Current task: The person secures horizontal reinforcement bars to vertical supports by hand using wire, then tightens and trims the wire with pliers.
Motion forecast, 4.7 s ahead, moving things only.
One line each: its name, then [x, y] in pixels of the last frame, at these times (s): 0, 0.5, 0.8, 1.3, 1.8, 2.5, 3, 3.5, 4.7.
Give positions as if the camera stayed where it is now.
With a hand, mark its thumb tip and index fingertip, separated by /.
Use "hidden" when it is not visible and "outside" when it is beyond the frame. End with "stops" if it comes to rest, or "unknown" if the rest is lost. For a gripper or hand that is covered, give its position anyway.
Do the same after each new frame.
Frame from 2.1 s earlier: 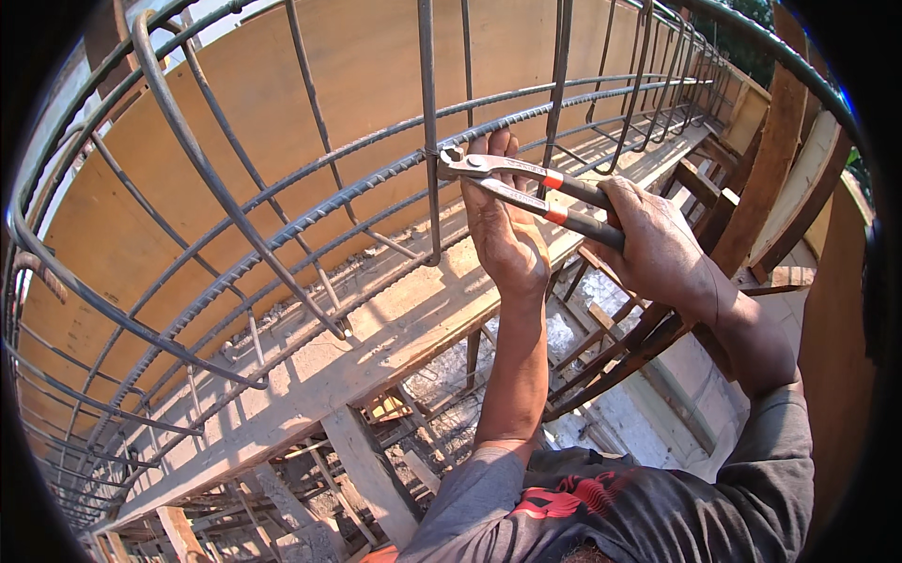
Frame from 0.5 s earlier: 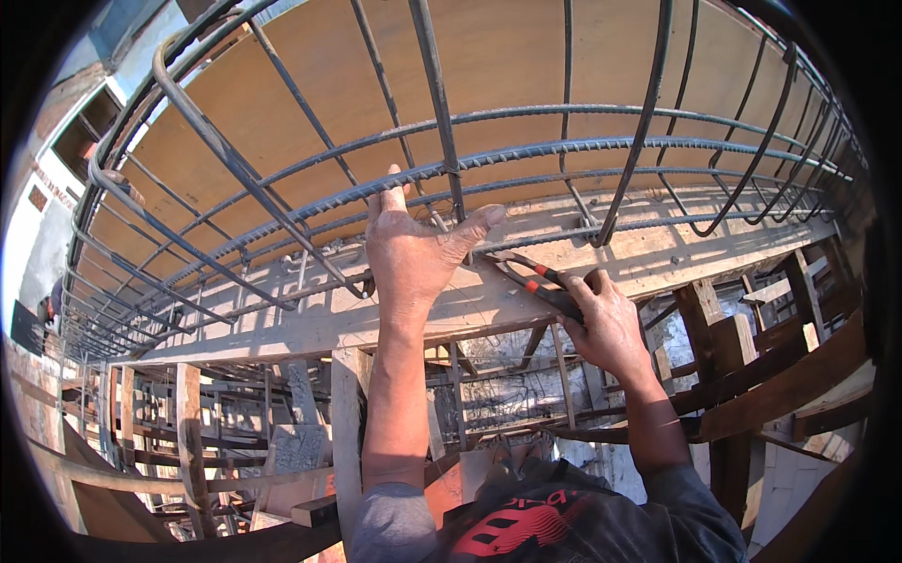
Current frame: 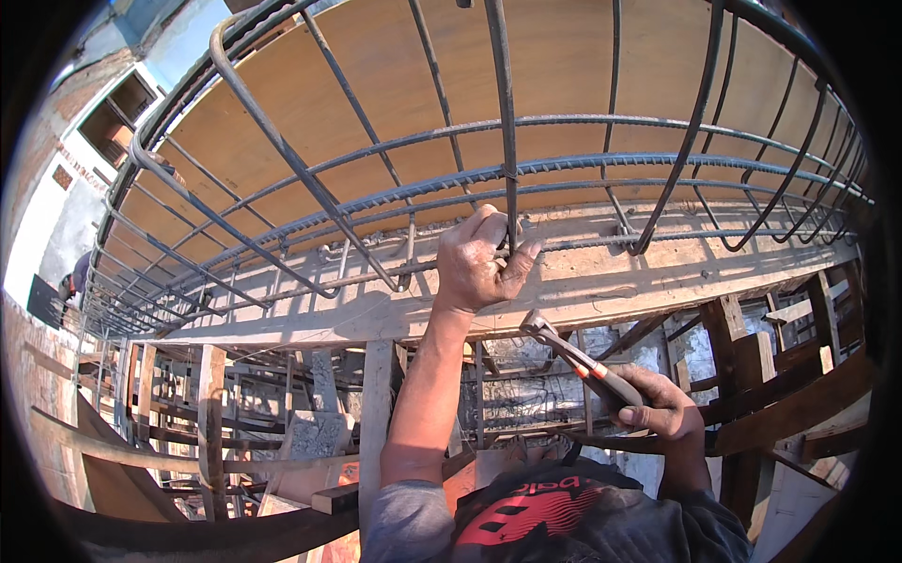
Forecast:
pliers with black and orange handles: [588, 367] [465, 249] [482, 198] [468, 207] [463, 215] [580, 338] [595, 256] stops
thin steel tie wire: hidden hidden hidden hidden hidden [520, 284] [503, 339] [482, 397] [547, 387]
left hand: [528, 234]/[509, 231] [353, 314]/[372, 305] [330, 285]/[335, 285] [351, 286]/[355, 279] [354, 283]/[363, 281] [526, 258]/[512, 248] [508, 258]/[497, 250] [461, 359]/[523, 404] [513, 376]/[529, 360]
right hand: [622, 421]/[599, 377] [486, 340]/[470, 267] [445, 268]/[473, 213] [450, 284]/[471, 223] [452, 309]/[459, 256] [613, 409]/[604, 363] [633, 301]/[625, 271] [546, 427]/[529, 401] [566, 404]/[561, 409]

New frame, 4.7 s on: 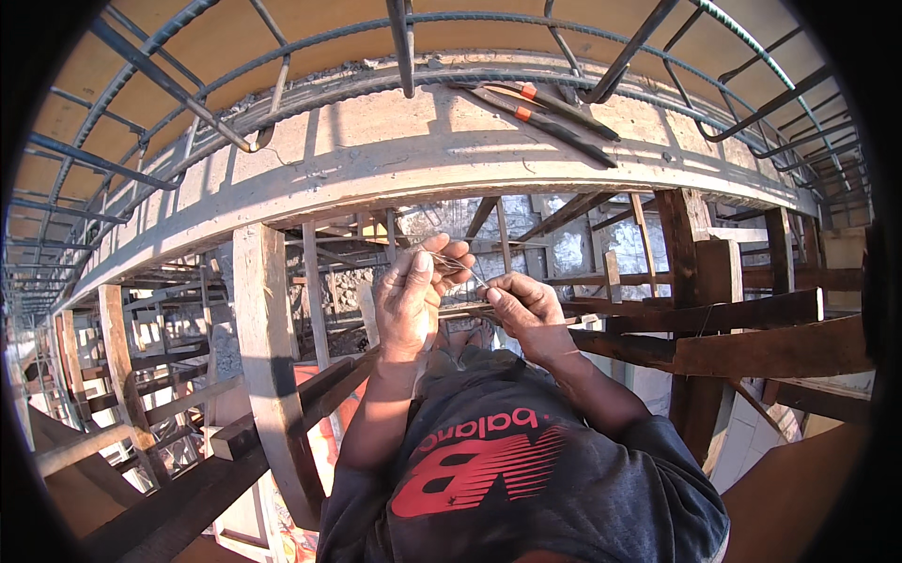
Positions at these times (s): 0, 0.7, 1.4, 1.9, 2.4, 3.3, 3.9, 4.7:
thin steel tie wire: [465, 273] [459, 322] [540, 177] [532, 128] hidden hidden hidden [445, 101]
left hand: [419, 258]/[439, 238] [375, 235]/[394, 285] [423, 111]/[412, 80] [425, 109]/[397, 90] [409, 107]/[378, 86] [457, 93]/[464, 101] [438, 22]/[452, 30] [395, 98]/[397, 80]
right hand: [491, 295]/[484, 301] [478, 332]/[462, 314] [576, 219]/[567, 197] [573, 168]/[564, 136] [483, 77]/[459, 65] [444, 75]/[437, 67] [468, 66]/[461, 48] [467, 125]/[465, 109]

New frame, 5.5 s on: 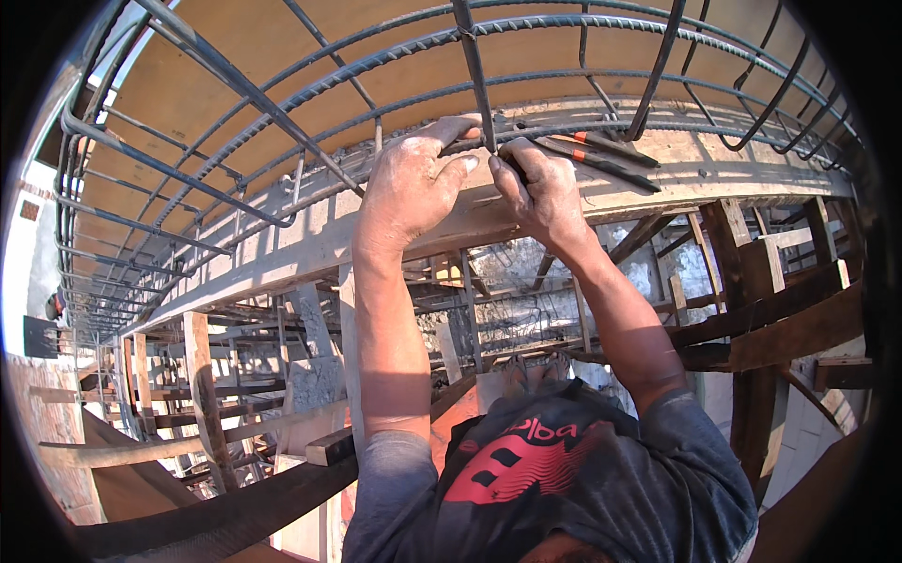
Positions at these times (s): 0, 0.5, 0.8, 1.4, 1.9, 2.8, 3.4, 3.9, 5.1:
pliers with black and orange handles: [582, 148] [582, 148] [582, 148] [582, 149] [599, 152] [583, 213] [574, 210] [576, 211] [552, 221]
thin steel tie wire: [492, 152] [521, 172] [526, 131] [546, 229] [546, 229] [539, 227] [541, 227] [539, 222] [587, 221]
left hand: [474, 156]/[478, 131] [493, 149]/[485, 132] [496, 143]/[481, 124] [491, 144]/[485, 125] [487, 130]/[488, 120] [510, 128]/[488, 130] [490, 139]/[494, 124] [489, 136]/[496, 121] [483, 131]/[487, 122]
right hand: [495, 163]/[502, 160] [526, 200]/[530, 198] [549, 126]/[556, 130] [584, 178]/[598, 152] [620, 179]/[640, 170] [600, 291]/[594, 263] [604, 290]/[580, 249] [609, 289]/[584, 238] [562, 292]/[545, 258]

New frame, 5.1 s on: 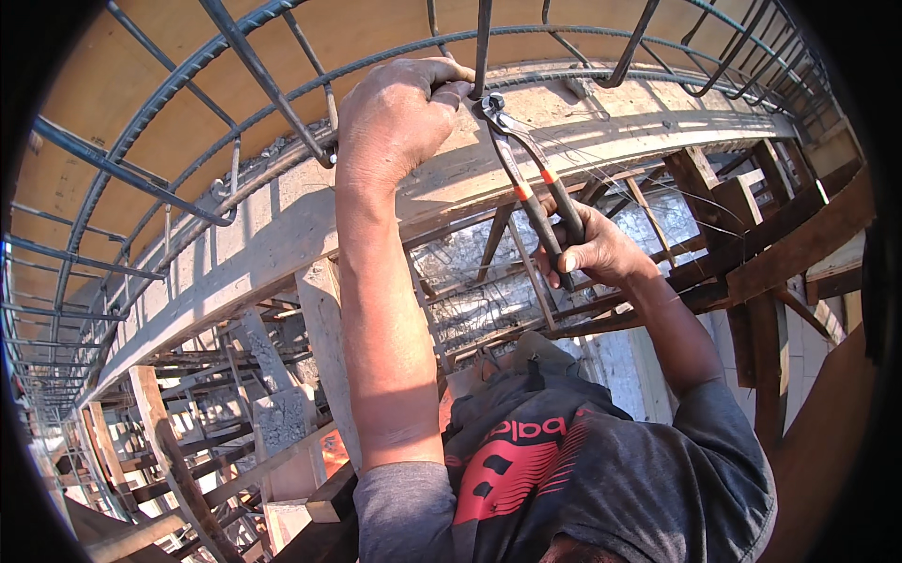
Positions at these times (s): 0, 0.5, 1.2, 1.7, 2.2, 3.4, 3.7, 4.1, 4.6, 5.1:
pliers with black and orange handles: [536, 183] [544, 181] [556, 186] [564, 176] [560, 186] [595, 204] [615, 218] [619, 235] [607, 238] [651, 185]
thin steel tie wire: [578, 176] [596, 180] hidden hidden [531, 166] [620, 241] [628, 260] [604, 206] [579, 181] [540, 175]
left hand: [459, 87]/[459, 79] [452, 147]/[438, 130] [531, 125]/[560, 128] [560, 162]/[518, 189] [554, 147]/[590, 153] [564, 157]/[603, 155] [588, 167]/[606, 163] [606, 191]/[609, 189] [589, 191]/[593, 197] [539, 153]/[545, 155]
right hand: [568, 253]/[534, 224] [566, 239]/[582, 173] [602, 236]/[564, 251] [600, 240]/[607, 190] [630, 248]/[576, 252] [647, 257]/[582, 293] [657, 282]/[585, 302] [655, 324]/[597, 303] [599, 292]/[601, 256] [651, 233]/[637, 220]

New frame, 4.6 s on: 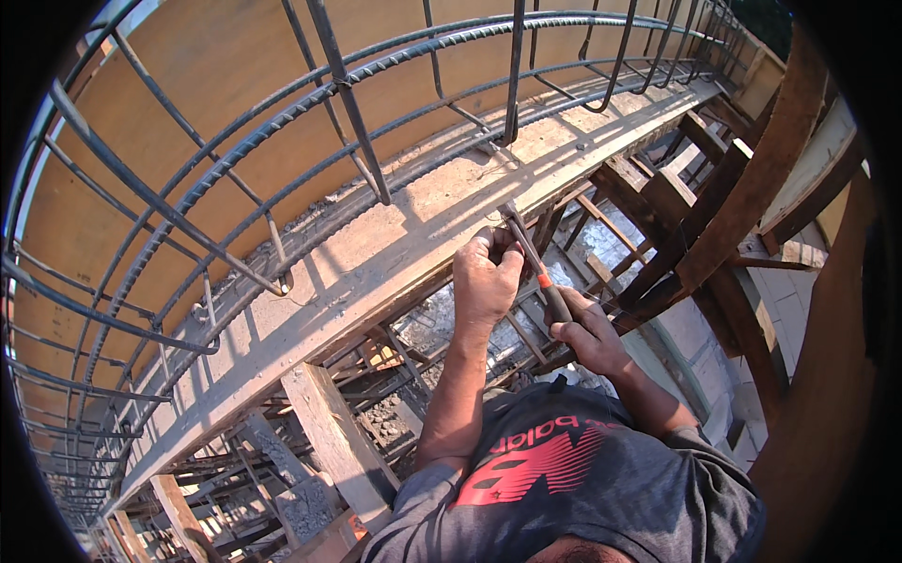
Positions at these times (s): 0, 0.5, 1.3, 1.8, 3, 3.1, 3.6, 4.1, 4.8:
pliers with black and orange handles: [544, 280] [572, 216] [548, 139] stops
thin steel tie wire: [505, 236] [458, 251] [488, 263] [476, 73] outside outside [376, 20] [364, 28] [374, 14]
left hand: [515, 243]/[520, 247] [448, 236]/[454, 235] [477, 264]/[472, 248] [460, 19]/[446, 21] unknown
right hand: [551, 330]/[545, 296] [585, 260]/[570, 252] [515, 314]/[486, 263] [554, 162]/[519, 117] unknown

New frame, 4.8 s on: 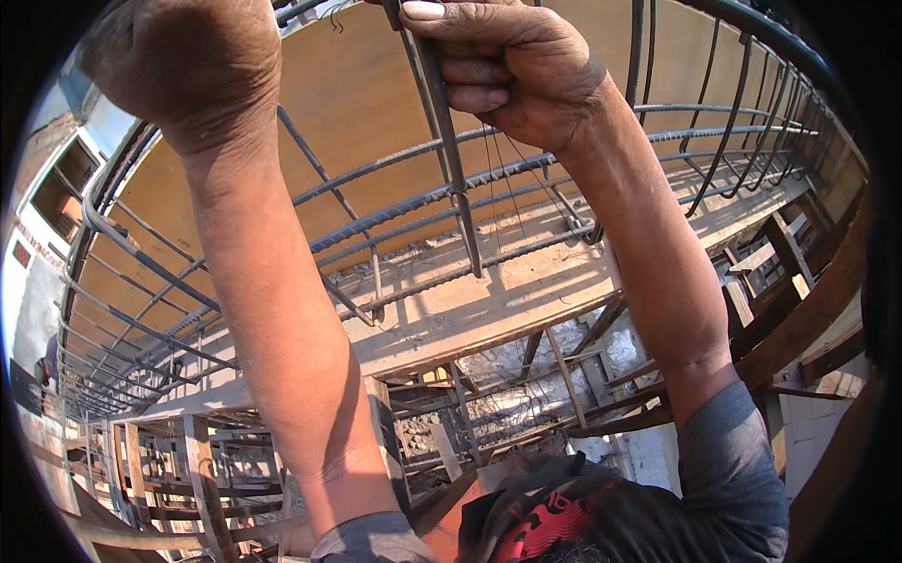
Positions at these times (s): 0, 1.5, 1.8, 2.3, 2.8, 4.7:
pliers with black and orange handles: [626, 252] [626, 252] [626, 252] [626, 252] [626, 252] [697, 14]

